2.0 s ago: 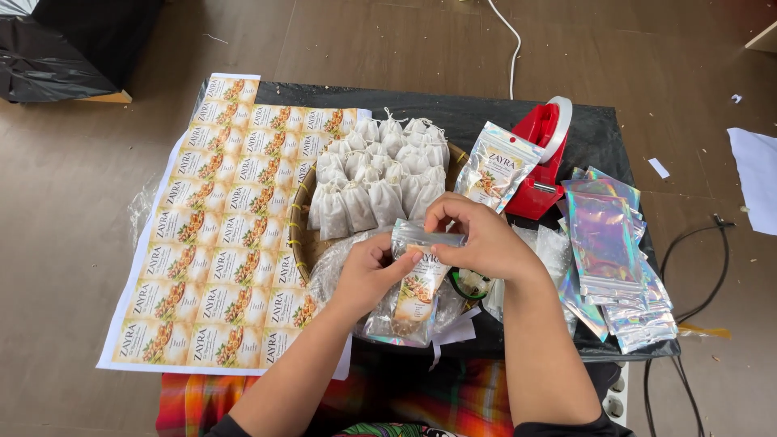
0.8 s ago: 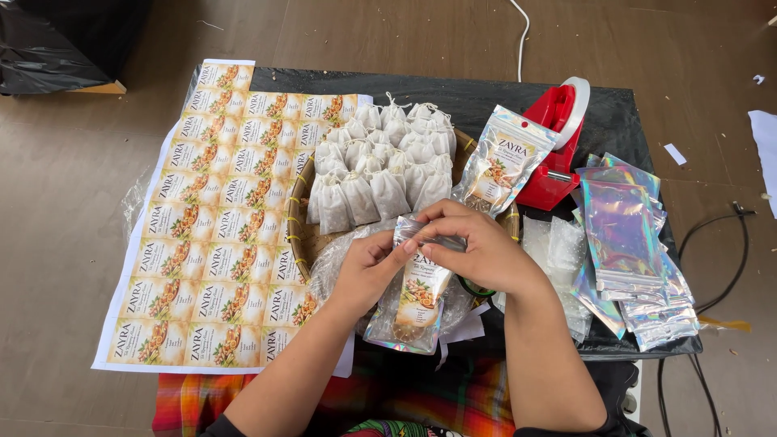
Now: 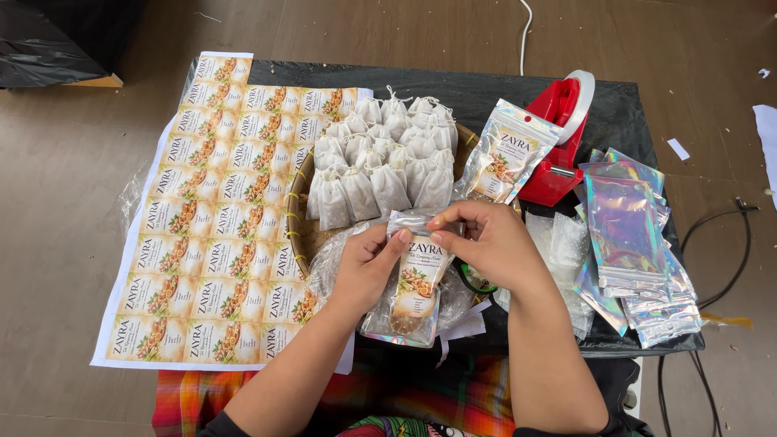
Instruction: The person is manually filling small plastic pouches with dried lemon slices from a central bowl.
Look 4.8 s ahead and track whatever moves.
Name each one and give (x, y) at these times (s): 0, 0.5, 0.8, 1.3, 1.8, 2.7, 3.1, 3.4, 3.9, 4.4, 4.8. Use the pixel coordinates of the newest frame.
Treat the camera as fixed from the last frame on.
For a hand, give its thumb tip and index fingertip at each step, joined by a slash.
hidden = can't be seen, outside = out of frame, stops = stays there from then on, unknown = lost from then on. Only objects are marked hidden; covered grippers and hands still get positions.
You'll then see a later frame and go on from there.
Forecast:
left hand: (406, 231)/(403, 254) (390, 223)/(394, 247) (380, 225)/(383, 246) (379, 224)/(384, 244) (388, 219)/(389, 235) (406, 243)/(404, 236) (419, 261)/(410, 232) (422, 279)/(411, 239) (425, 285)/(414, 244) (429, 277)/(414, 236) (430, 276)/(412, 237)
right hand: (435, 237)/(432, 225) (431, 231)/(440, 215) (434, 226)/(435, 223) (434, 220)/(437, 227) (435, 221)/(441, 231) (426, 236)/(424, 226) (438, 228)/(432, 228) (443, 223)/(438, 222) (427, 244)/(423, 231) (440, 253)/(433, 229) (434, 251)/(424, 231)

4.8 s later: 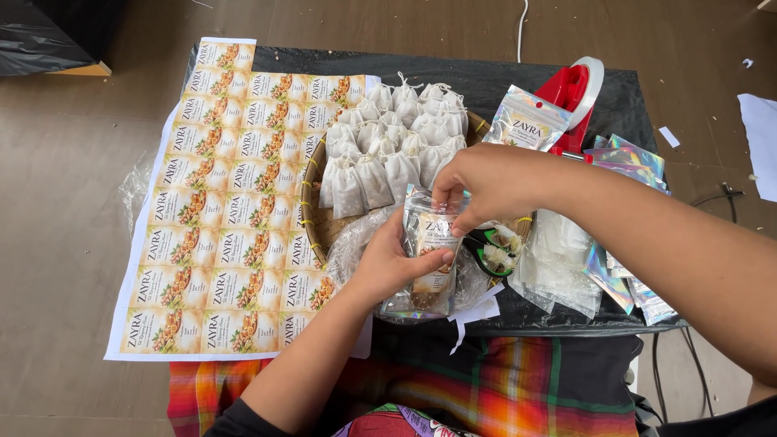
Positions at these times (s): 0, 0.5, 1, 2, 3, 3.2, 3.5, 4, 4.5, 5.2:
clear ZAYRA zip pouch: (431, 249) (429, 251) (428, 249) (434, 233) (428, 260) stops
left hand: (453, 258)/(432, 221) (451, 256)/(431, 221) (449, 253)/(429, 217) (443, 263)/(421, 187) (417, 223)/(421, 231) (423, 221)/(424, 233) (418, 218)/(422, 230) (415, 214)/(421, 232) (415, 207)/(428, 227) (415, 221)/(432, 228)
right hand: (458, 233)/(446, 214) (453, 236)/(442, 219) (443, 239)/(444, 216) (452, 210)/(455, 200) (431, 228)/(427, 221) (431, 231)/(422, 223) (430, 227)/(425, 233) (439, 214)/(436, 213) (441, 215)/(441, 210) (444, 230)/(420, 197)

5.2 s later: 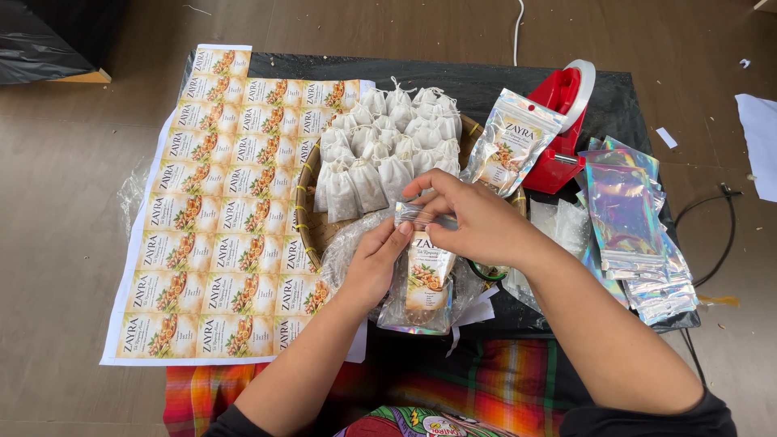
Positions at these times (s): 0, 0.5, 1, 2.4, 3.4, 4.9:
left hand: (409, 224)/(426, 231) (403, 220)/(409, 240) (413, 219)/(412, 234) (404, 224)/(404, 239) (411, 226)/(409, 242) (417, 227)/(415, 241)
right hand: (436, 233)/(412, 201) (436, 226)/(434, 205) (436, 227)/(445, 216) (449, 230)/(455, 232) (439, 231)/(441, 230) (448, 232)/(450, 235)

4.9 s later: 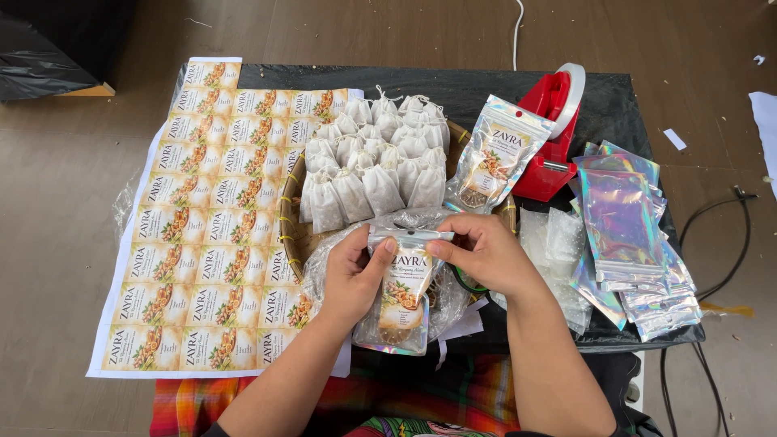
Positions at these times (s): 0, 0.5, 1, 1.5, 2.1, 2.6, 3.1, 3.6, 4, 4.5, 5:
clear ZAYRA zip pouch: (401, 290) (401, 293) (400, 292) (400, 295) (402, 300) (402, 297) (404, 302) (413, 291) (405, 301) stops
left hand: (392, 240)/(390, 255) (392, 245)/(385, 266) (390, 242)/(383, 264) (395, 245)/(382, 267) (400, 247)/(386, 266) (394, 243)/(386, 260) (402, 245)/(386, 263) (430, 290)/(393, 240) (424, 299)/(390, 270) (396, 269)/(385, 275) (395, 261)/(394, 258)
right hand: (426, 244)/(430, 248) (417, 248)/(420, 250) (432, 242)/(432, 223) (427, 247)/(421, 225) (422, 248)/(415, 229) (417, 249)/(417, 246) (422, 249)/(422, 243) (434, 247)/(440, 235) (439, 255)/(449, 236) (440, 258)/(440, 258) (435, 254)/(435, 254)

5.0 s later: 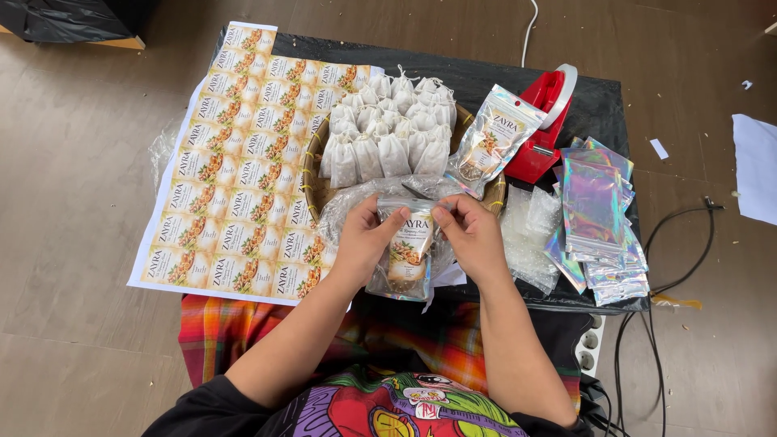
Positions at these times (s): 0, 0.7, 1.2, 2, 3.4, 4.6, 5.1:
clear ZAYRA zip pouch: (404, 249) (406, 251) (406, 251) (408, 255) (421, 227) (542, 135) (527, 149)
holographic ZAYRA pouch with hang hole: (494, 137) (494, 137) (494, 137) (494, 137) (494, 137) (496, 121) (495, 125)
left hand: (403, 211)/(402, 209) (407, 212)/(406, 212) (404, 214)/(402, 217) (397, 210)/(397, 216) (422, 234)/(401, 196) (483, 150)/(500, 86) (478, 150)/(505, 76)
right hand: (436, 209)/(436, 209) (425, 213)/(428, 213) (417, 216)/(421, 209) (425, 212)/(437, 215) (425, 234)/(448, 204) (516, 156)/(560, 129) (509, 169)/(553, 145)

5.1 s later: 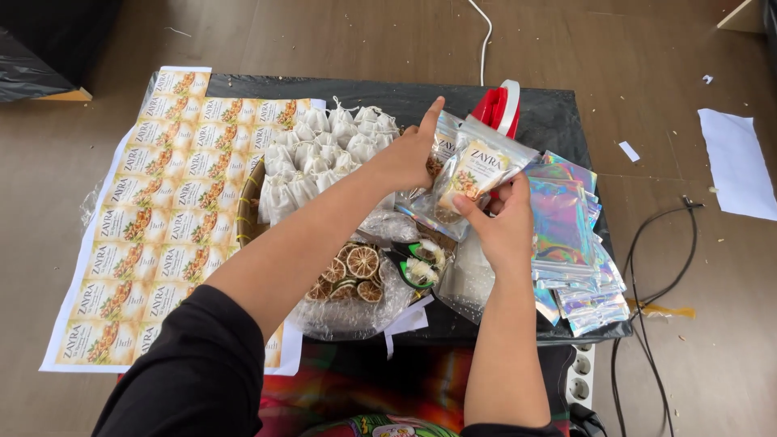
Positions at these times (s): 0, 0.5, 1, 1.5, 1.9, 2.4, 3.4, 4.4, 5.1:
clear ZAYRA zip pouch: (474, 176) (454, 173) (442, 169) (440, 168) (439, 168) (442, 168) (448, 169) (449, 163) (437, 168)
holographic ZAYRA pouch with hang hole: (442, 151) (451, 131) (452, 127) (454, 124) (451, 123) (448, 120) (437, 117) stops
left hand: (424, 180)/(440, 100) (419, 158)/(454, 86) (412, 154)/(436, 92) (400, 181)/(423, 113) (399, 171)/(419, 112) (400, 173)/(426, 100) (399, 173)/(425, 118) (410, 204)/(409, 168) (343, 225)/(339, 200)
right hand: (456, 199)/(502, 168) (438, 197)/(518, 150) (429, 200)/(500, 146) (427, 200)/(488, 142) (421, 210)/(488, 145) (425, 210)/(493, 146) (421, 216)/(464, 149) (430, 217)/(457, 151) (430, 214)/(453, 168)

